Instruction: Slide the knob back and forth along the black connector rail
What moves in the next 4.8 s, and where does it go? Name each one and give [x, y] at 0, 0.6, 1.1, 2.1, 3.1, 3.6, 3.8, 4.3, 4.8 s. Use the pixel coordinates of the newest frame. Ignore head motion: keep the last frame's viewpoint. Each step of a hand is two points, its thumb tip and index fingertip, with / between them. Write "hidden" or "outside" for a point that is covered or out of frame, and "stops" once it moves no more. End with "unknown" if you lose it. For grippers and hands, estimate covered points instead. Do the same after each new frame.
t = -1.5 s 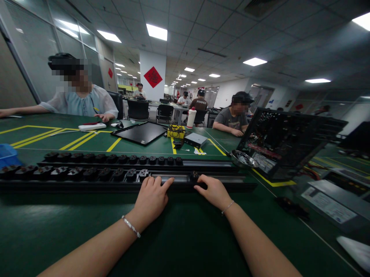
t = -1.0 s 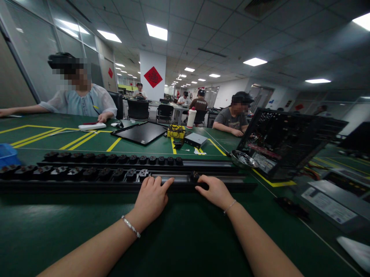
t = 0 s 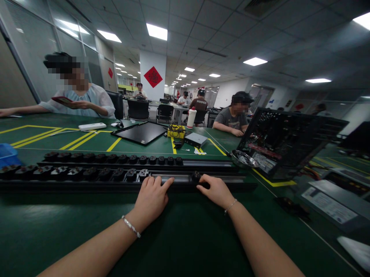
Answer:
right hand: [198, 186]/[199, 186] [200, 187]/[199, 185] [200, 187]/[200, 186] [205, 194]/[200, 184] [207, 193]/[202, 182] [207, 195]/[200, 185] [207, 194]/[200, 185] [209, 192]/[201, 185] [211, 189]/[203, 184]

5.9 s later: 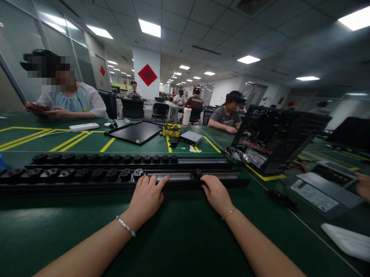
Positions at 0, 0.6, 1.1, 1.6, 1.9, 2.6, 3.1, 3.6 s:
black round knob: [198, 174] [199, 174] [199, 174] [200, 174] [202, 174] [203, 174] stops
right hand: [205, 185]/[199, 181] [205, 184]/[200, 181] [205, 184]/[201, 181] [205, 185]/[202, 180] [206, 185]/[203, 180] [206, 185]/[205, 181] stops

